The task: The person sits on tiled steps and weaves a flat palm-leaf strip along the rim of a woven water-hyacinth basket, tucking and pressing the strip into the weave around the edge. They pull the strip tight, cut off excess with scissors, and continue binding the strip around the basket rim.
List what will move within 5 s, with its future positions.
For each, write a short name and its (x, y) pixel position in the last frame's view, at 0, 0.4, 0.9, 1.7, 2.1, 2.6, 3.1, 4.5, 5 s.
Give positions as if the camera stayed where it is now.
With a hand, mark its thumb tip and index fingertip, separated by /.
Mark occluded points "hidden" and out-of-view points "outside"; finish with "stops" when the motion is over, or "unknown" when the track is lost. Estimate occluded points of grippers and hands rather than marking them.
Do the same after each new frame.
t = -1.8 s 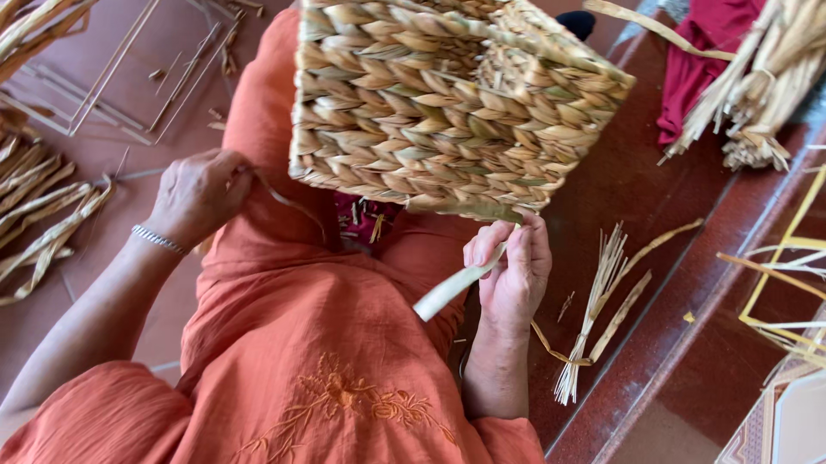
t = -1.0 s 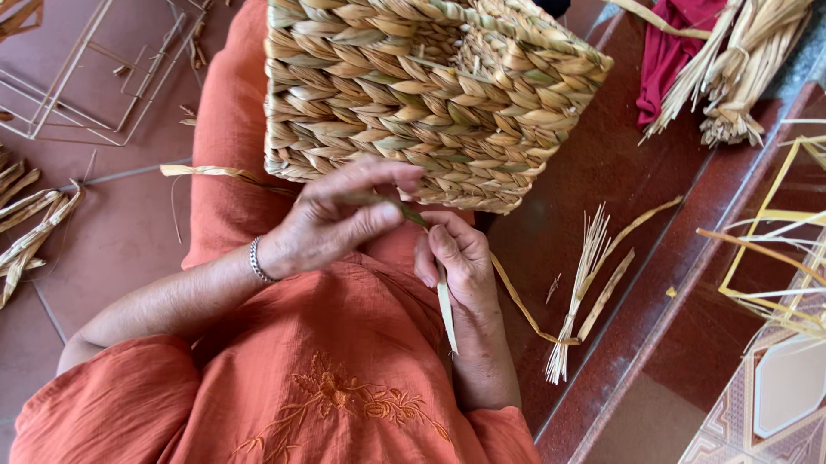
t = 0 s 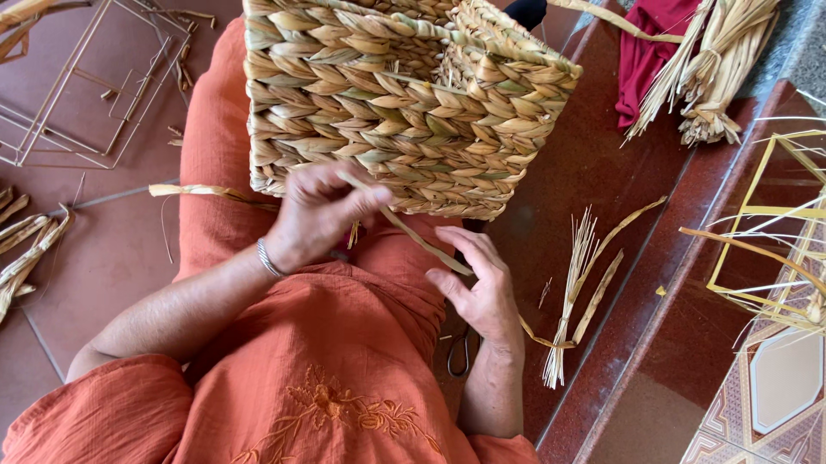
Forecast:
woven water-hyacinth basket: (398, 106) (398, 106) (415, 100) (462, 116) (430, 127) (419, 124) (422, 123) (425, 119) (429, 118)
short pale green leaf strip: (403, 226) (424, 212) (526, 157) (516, 182) (503, 172) (484, 168) (477, 184) (501, 182) (527, 238)
left hand: (384, 198)/(385, 200) (378, 181)/(380, 173) (299, 95)/(272, 44) (334, 114)/(321, 104) (476, 144)/(468, 113) (462, 131)/(456, 127) (467, 127)/(456, 134) (450, 132)/(455, 130) (462, 143)/(467, 156)
right hand: (428, 270)/(442, 242) (435, 222)/(435, 218) (520, 170)/(522, 168) (519, 191)/(522, 188) (500, 183)/(506, 177) (482, 178)/(494, 162) (468, 158)/(476, 140) (508, 193)/(518, 188) (531, 266)/(537, 243)

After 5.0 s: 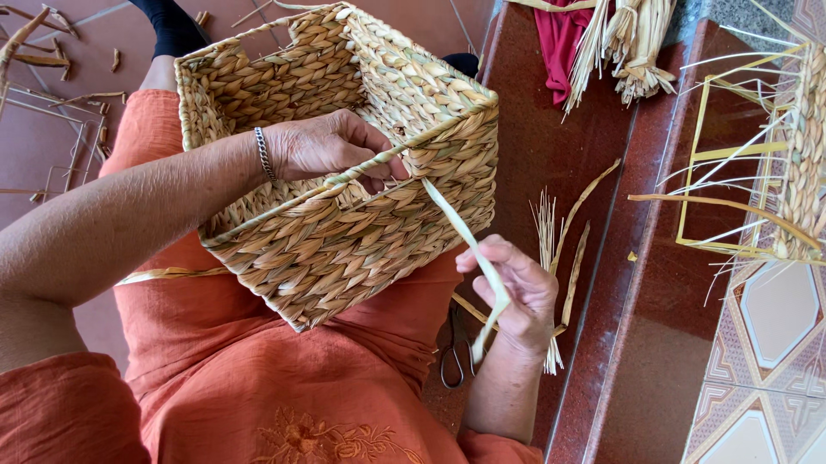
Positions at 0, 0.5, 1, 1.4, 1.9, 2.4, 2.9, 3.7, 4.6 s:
short pale green leaf strip: (475, 250) (511, 244) (465, 214) (414, 170) (430, 181) (423, 178) (423, 178) (425, 168) (403, 201)
left hand: (391, 168)/(402, 178) (395, 183)/(402, 182) (405, 174)/(410, 168) (402, 183)/(412, 145) (412, 163)/(415, 160) (404, 179)/(412, 175) (416, 182)/(417, 180) (415, 182)/(421, 180) (384, 181)/(397, 161)
right hand: (482, 281)/(482, 256) (550, 268)/(567, 249) (480, 248)/(474, 247) (420, 171)/(420, 189) (423, 247)/(428, 242) (428, 214)/(418, 188) (425, 216)/(417, 192) (408, 193)/(421, 190) (426, 268)/(424, 252)

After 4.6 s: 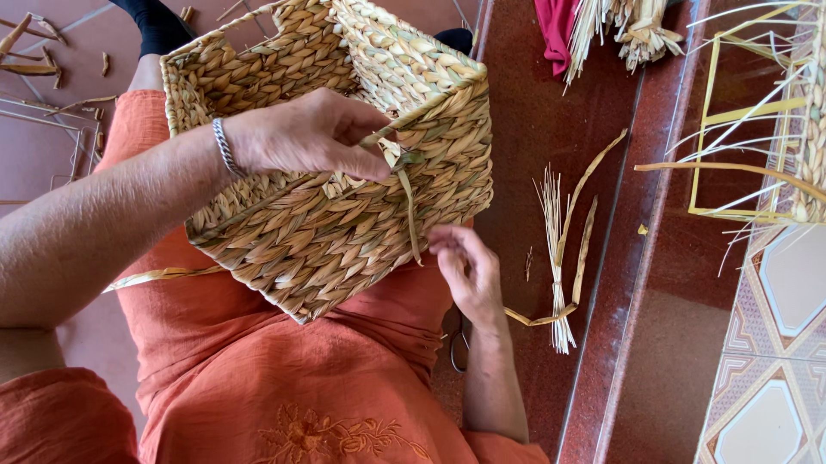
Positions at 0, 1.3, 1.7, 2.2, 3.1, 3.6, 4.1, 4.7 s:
short pale green leaf strip: (404, 187) (355, 188) (363, 212) (373, 181) (371, 146) (384, 146) (378, 161) (385, 165)
left hand: (382, 168)/(395, 147) (382, 191)/(391, 176) (377, 173)/(412, 149) (377, 173)/(395, 163) (320, 118)/(344, 103) (379, 131)/(389, 141) (384, 170)/(388, 153) (393, 176)/(402, 161)
right hand: (432, 253)/(429, 237) (427, 204)/(412, 185) (408, 187)/(405, 152) (424, 193)/(431, 173) (421, 213)/(402, 186) (422, 213)/(403, 190) (420, 217)/(403, 189) (420, 221)/(405, 191)

